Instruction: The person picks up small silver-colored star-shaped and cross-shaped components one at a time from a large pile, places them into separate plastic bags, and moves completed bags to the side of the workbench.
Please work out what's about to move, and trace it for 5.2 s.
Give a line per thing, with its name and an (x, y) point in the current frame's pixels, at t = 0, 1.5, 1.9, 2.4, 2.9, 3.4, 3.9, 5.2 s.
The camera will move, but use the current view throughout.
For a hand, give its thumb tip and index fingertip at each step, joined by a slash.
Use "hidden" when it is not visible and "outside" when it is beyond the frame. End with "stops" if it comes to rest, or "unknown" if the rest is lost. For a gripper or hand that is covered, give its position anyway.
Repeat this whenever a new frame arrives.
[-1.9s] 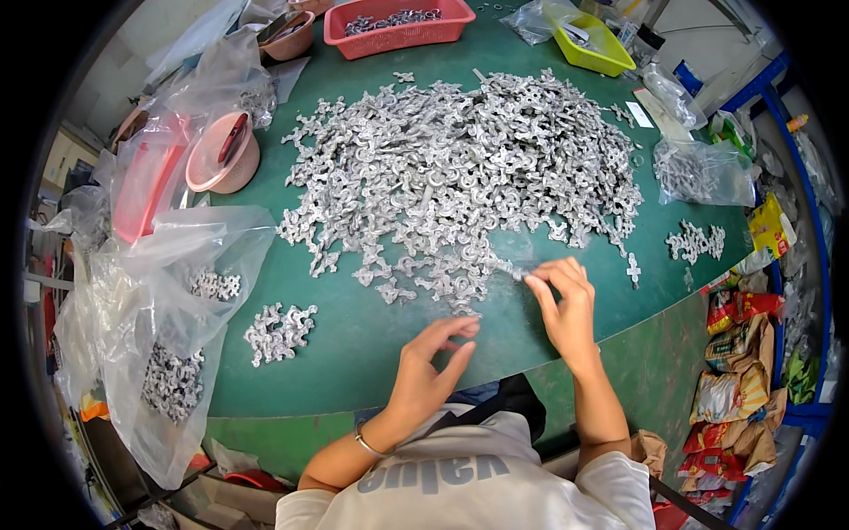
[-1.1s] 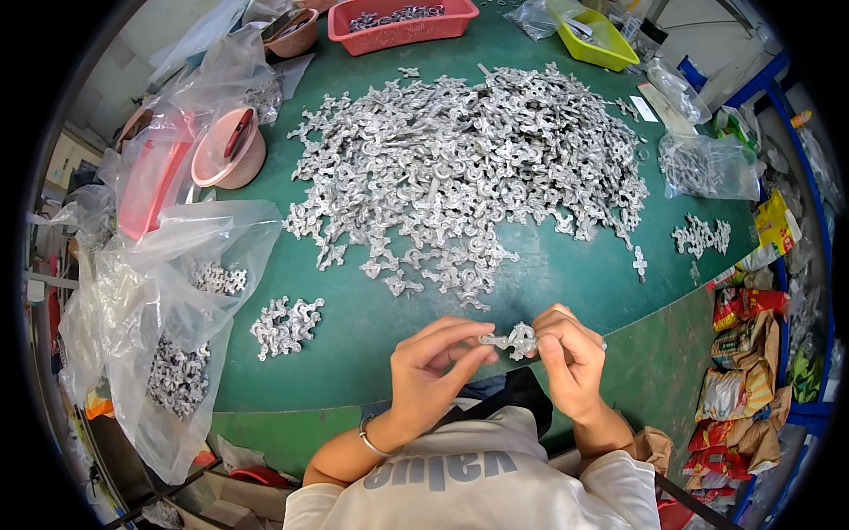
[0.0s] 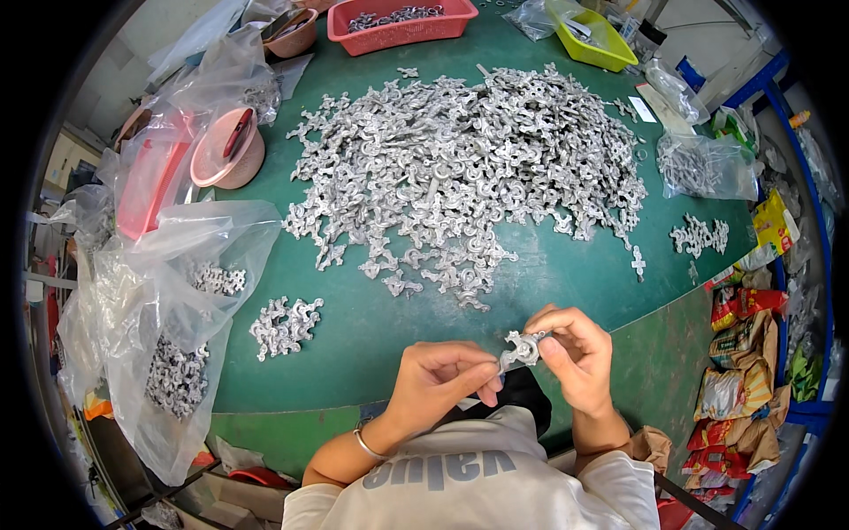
silver cross-shaped metal component: (521, 350) (534, 381) (528, 367) (522, 369) (521, 361) (524, 362) (522, 363) (529, 356)
left hand: (489, 370)/(498, 369) (523, 428)/(524, 406) (524, 410)/(519, 397) (525, 406)/(515, 391) (515, 403)/(515, 388) (515, 406)/(519, 388) (519, 407)/(518, 391) (518, 395)/(519, 388)
right hand: (538, 342)/(531, 330) (543, 343)/(531, 361) (545, 348)/(530, 331) (530, 365)/(523, 345) (541, 349)/(528, 351) (548, 353)/(532, 353) (544, 351)/(528, 355) (554, 348)/(537, 349)

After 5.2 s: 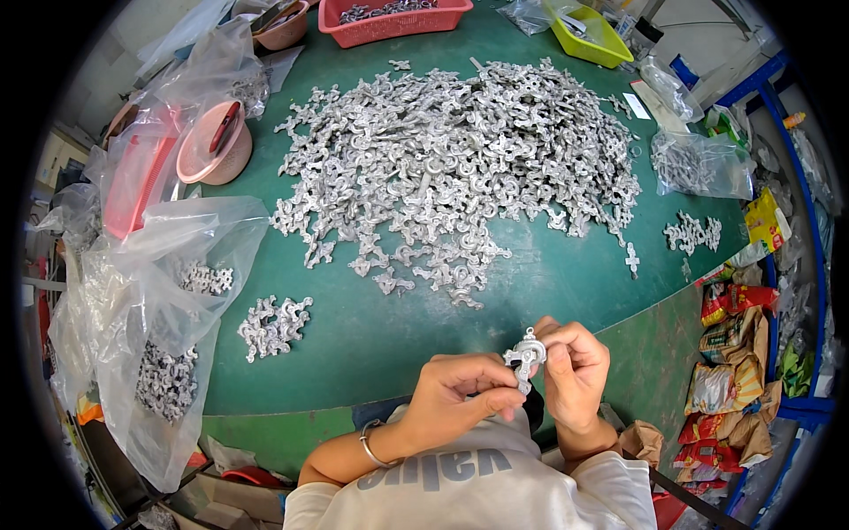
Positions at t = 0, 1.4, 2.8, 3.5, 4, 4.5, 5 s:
silver cross-shaped metal component: (527, 356) (517, 245) (513, 285) stops
silver cross-shaped metal component: hidden hidden (675, 235) (642, 233) (516, 335) (520, 340) (529, 338)
left hand: (516, 396)/(516, 389) (492, 364)/(501, 348) (458, 321)/(461, 292) (457, 315)/(465, 283) (494, 352)/(498, 312) (496, 352)/(503, 317) (496, 343)/(504, 313)
right hand: (553, 349)/(535, 350) (540, 260)/(544, 241) (668, 243)/(673, 239) (653, 247)/(654, 241) (529, 350)/(539, 327) (527, 365)/(545, 335) (534, 357)/(551, 333)

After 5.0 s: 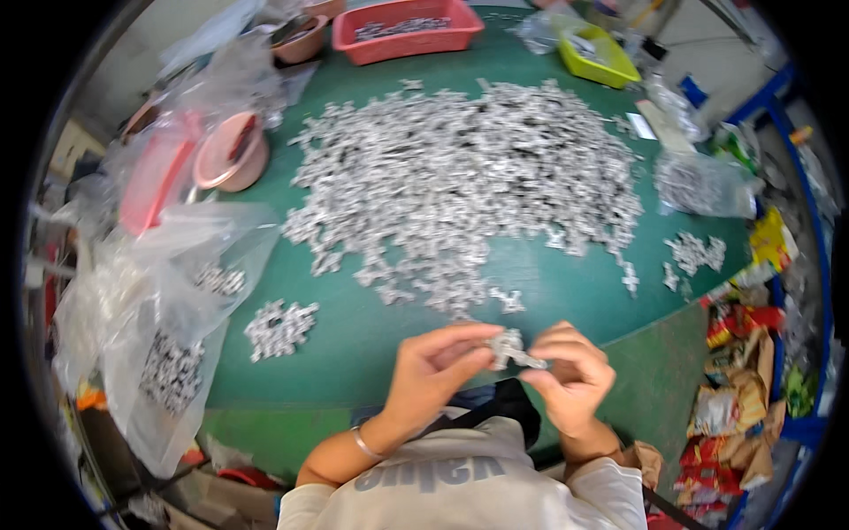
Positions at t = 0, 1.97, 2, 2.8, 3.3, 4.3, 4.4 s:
silver cross-shaped metal component: hidden (537, 359) (537, 359) (533, 346) (685, 261) hidden hidden
left hand: (481, 354)/(489, 326) (514, 376)/(524, 349) (513, 375)/(523, 350) (504, 359)/(516, 344) (503, 344)/(511, 325) (531, 353)/(539, 313) (527, 360)/(534, 313)
right hand: (517, 369)/(533, 345) (550, 355)/(553, 340) (549, 355)/(552, 341) (550, 344)/(549, 335) (688, 267)/(694, 262) (533, 359)/(546, 358) (532, 361)/(543, 359)

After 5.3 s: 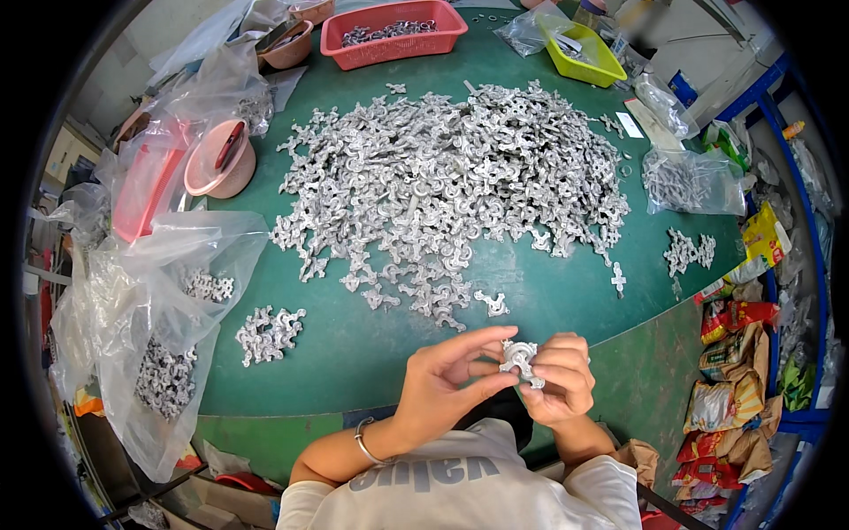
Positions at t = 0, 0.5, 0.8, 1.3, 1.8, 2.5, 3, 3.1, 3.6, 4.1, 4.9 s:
silver cross-shaped metal component: (520, 362) (386, 309) (286, 342) hidden hidden hidden hidden hidden hidden hidden hidden
silver cross-shaped metal component: hidden hidden hidden hidden hidden (405, 346) (417, 359) (419, 362) (423, 365) (291, 332) hidden
silver cross-shaped metal component: hidden hidden hidden hidden hidden hidden hidden hidden hidden (443, 316) (415, 362)
left hand: (507, 381)/(510, 328) (377, 331)/(374, 310) (271, 359)/(262, 345) (264, 364)/(250, 347) (403, 370)/(408, 345) (389, 353)/(390, 331) (394, 373)/(396, 347) (395, 372)/(397, 354) (394, 357)/(405, 366) (298, 338)/(288, 328) (398, 370)/(401, 345)
right hand: (508, 383)/(534, 365) (468, 366)/(466, 338) (450, 367)/(442, 354) (462, 334)/(459, 323) (433, 260)/(437, 251) (430, 355)/(425, 334) (441, 363)/(441, 344) (442, 365)/(443, 351) (451, 363)/(451, 370) (449, 328)/(448, 314) (434, 370)/(435, 359)

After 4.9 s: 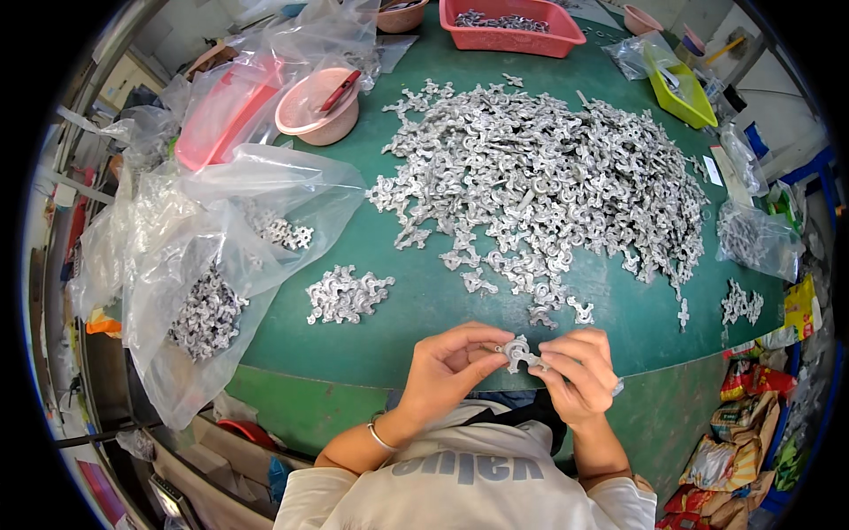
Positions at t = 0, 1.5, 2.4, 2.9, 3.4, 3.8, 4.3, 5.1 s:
silver cross-shaped metal component: hidden hidden (522, 332) (523, 342) (409, 297) (327, 302) hidden hidden
silver cross-shaped metal component: hidden hidden hidden hidden hidden (566, 267) (528, 333) (530, 349)
left hand: (499, 359)/(508, 334) (427, 313)/(421, 295) (498, 343)/(499, 322) (497, 336)/(500, 339) (385, 299)/(390, 301) (340, 291)/(335, 284) (502, 344)/(510, 310) (503, 349)/(508, 347)
right hand: (532, 365)/(543, 354) (532, 269)/(542, 248) (520, 353)/(536, 306) (547, 340)/(538, 336) (567, 306)/(565, 296) (566, 276)/(574, 269) (546, 333)/(539, 325) (547, 346)/(542, 346)

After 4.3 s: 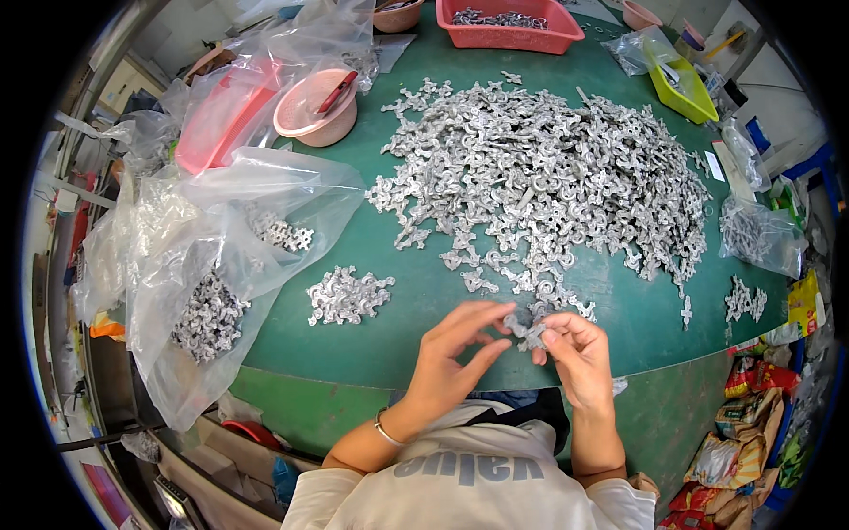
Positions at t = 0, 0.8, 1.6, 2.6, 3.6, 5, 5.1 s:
silver cross-shaped metal component: (585, 310) (585, 310) (585, 310) (585, 310) (541, 348) (549, 361) (550, 361)
silver cross-shaped metal component: (528, 333) (530, 349) (549, 371) (562, 369) hidden hidden hidden
left hand: (502, 345)/(510, 310) (502, 349)/(507, 347) (528, 399)/(533, 388) (536, 393)/(541, 384) (511, 353)/(518, 343) (514, 365)/(529, 368) (515, 365)/(530, 367)
right hand: (546, 333)/(539, 324) (547, 346)/(542, 346) (569, 347)/(562, 356) (605, 330)/(595, 338) (558, 359)/(558, 339) (576, 347)/(572, 351) (576, 347)/(571, 351)

